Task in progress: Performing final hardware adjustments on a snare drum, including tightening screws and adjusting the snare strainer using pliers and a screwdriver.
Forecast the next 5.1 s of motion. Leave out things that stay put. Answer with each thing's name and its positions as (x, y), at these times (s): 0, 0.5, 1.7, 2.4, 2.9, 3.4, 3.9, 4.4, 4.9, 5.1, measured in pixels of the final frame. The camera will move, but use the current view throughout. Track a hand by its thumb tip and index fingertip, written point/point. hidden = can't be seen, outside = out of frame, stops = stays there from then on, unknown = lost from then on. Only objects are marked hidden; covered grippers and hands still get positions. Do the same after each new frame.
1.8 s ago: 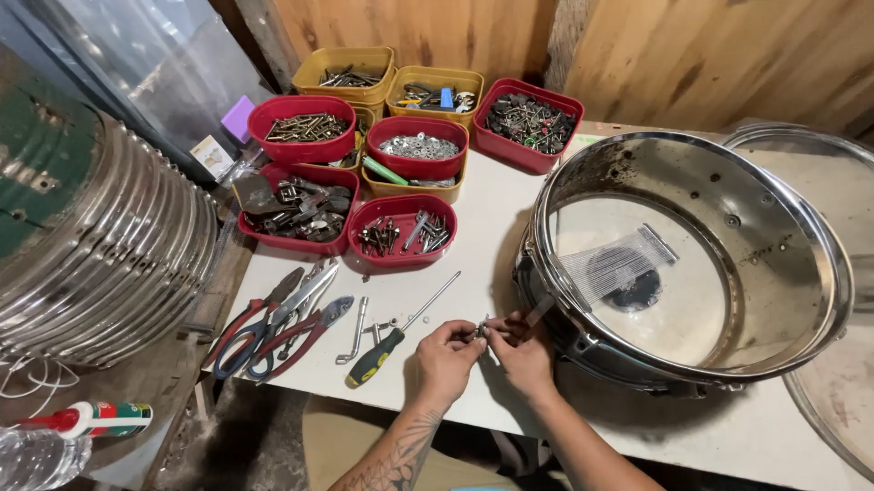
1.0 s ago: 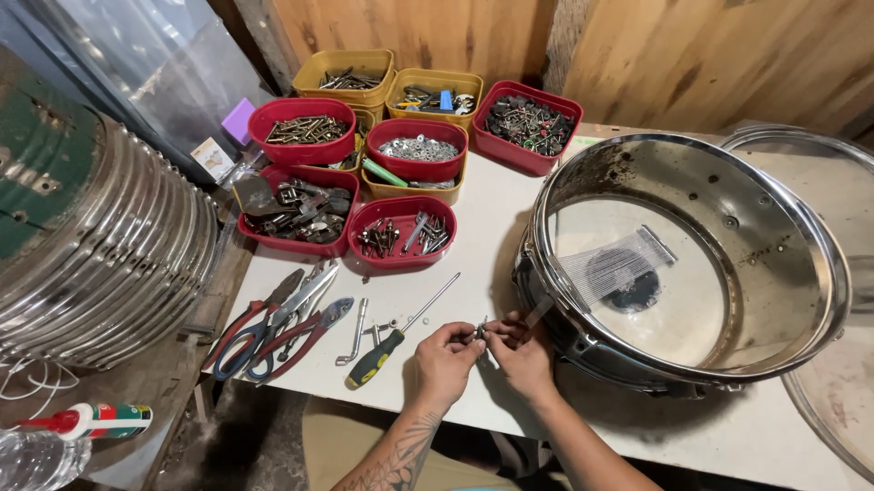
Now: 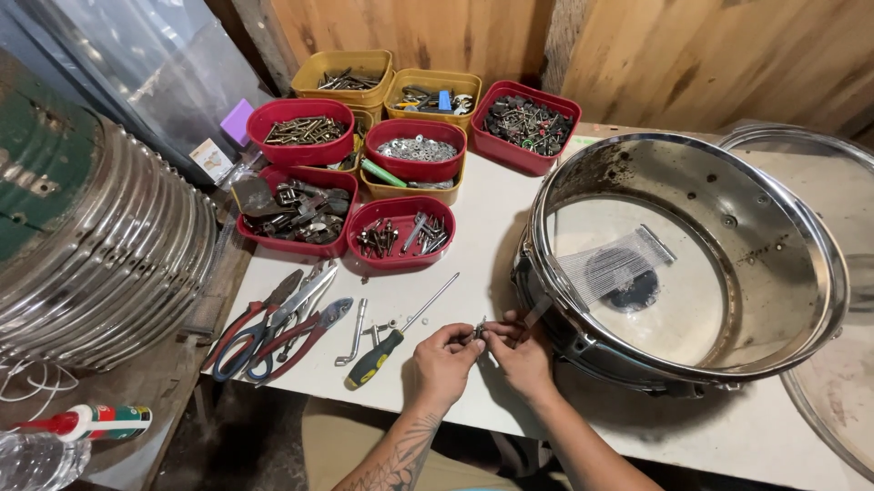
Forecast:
small metal snare strainer clamp: (479, 330) (479, 331) (481, 332) (480, 332) (480, 332) (480, 332) (483, 334) (479, 338) (478, 347) (479, 348)
left hand: (482, 341)/(473, 336) (482, 342)/(473, 335) (483, 343)/(475, 336) (482, 344)/(473, 336) (480, 344)/(473, 334) (482, 344)/(473, 334) (484, 346)/(475, 339) (483, 356)/(470, 340) (481, 364)/(471, 349) (480, 364)/(470, 349)
right hand: (490, 335)/(503, 319) (488, 334)/(504, 319) (487, 331)/(488, 331) (489, 335)/(504, 320) (489, 335)/(502, 321) (490, 333)/(500, 322) (493, 339)/(502, 324) (482, 344)/(494, 326) (486, 354)/(498, 332) (487, 349)/(499, 332)

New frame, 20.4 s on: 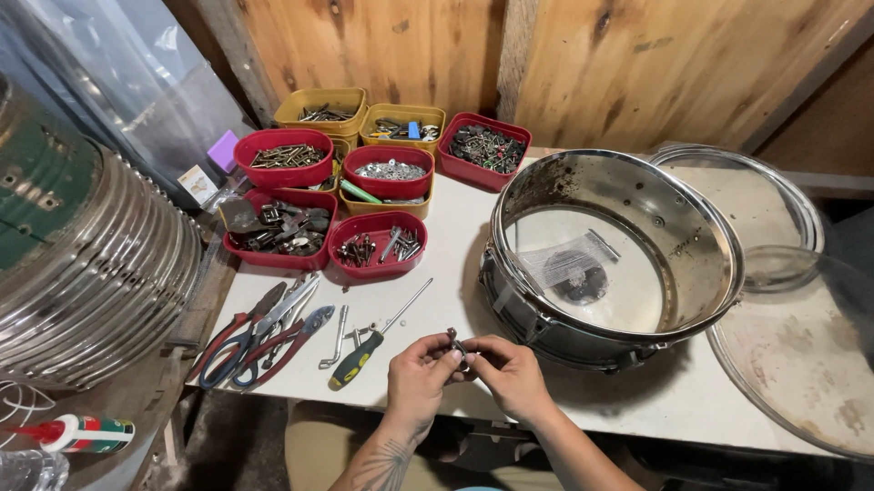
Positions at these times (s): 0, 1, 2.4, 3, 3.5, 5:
small metal snare strainer clamp: (457, 349) (491, 335) (513, 303) (513, 302) (499, 303) hidden
left hand: (459, 354)/(454, 339) (489, 328)/(489, 321) (511, 299)/(503, 294) (510, 297)/(502, 293) (503, 301)/(497, 301) (492, 300)/(488, 304)
right hand: (467, 357)/(459, 349) (519, 387)/(517, 384) (542, 403)/(545, 415) (544, 403)/(546, 415) (516, 406)/(516, 413) (526, 301)/(519, 262)

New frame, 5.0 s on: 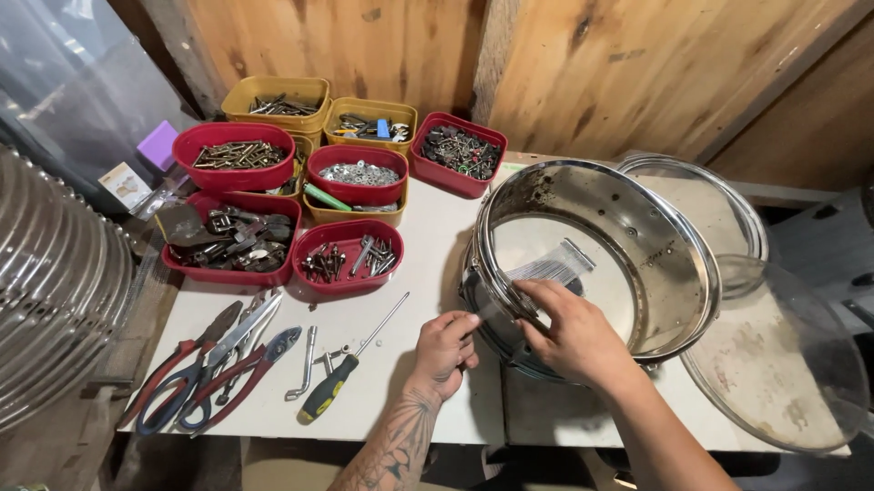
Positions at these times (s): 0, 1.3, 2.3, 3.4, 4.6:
translucent plastic snare strap: (488, 312) (487, 313) hidden (473, 327) hidden
left hand: (480, 319)/(475, 324) (478, 318)/(473, 325) (468, 326)/(467, 331) (453, 327)/(443, 305) (471, 339)/(447, 307)
right hand: (522, 326)/(513, 284) (515, 329)/(506, 281) (486, 319)/(486, 314) stops

